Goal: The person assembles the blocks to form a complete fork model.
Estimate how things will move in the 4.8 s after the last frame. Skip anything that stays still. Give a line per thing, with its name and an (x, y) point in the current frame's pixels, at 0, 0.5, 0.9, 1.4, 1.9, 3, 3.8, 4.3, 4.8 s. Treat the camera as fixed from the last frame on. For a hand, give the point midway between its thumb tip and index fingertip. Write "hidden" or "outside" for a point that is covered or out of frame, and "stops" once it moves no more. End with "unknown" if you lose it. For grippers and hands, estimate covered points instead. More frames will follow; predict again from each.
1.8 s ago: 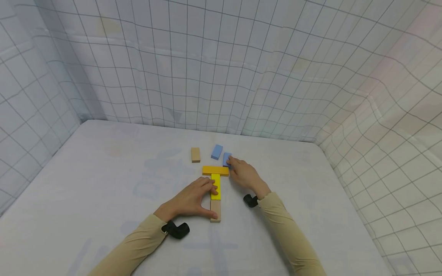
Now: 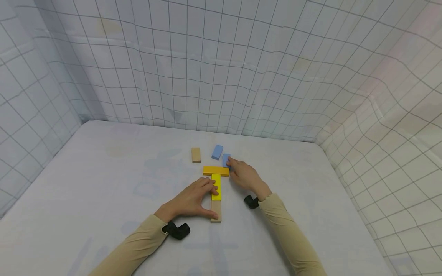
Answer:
right hand: (222, 165) (222, 165) (222, 166) (222, 165) (221, 166) (221, 164) (215, 156) (214, 158) (214, 160)

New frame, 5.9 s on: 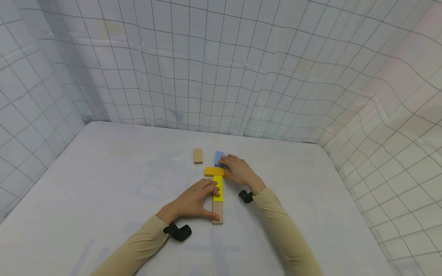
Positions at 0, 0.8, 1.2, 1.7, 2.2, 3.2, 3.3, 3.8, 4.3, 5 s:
right hand: (216, 165) (215, 168) (216, 168) (215, 168) (213, 169) (211, 173) stops

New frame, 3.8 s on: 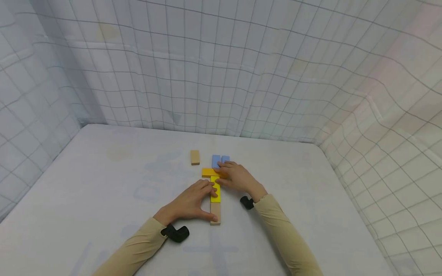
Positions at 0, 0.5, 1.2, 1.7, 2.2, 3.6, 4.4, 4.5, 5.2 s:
natural wood rectangular block: (195, 157) (195, 157) (195, 157) (195, 157) (195, 157) (203, 159) (205, 161) stops
left hand: (210, 208) (209, 208) (209, 200) (190, 168) (191, 168) (200, 173) stops

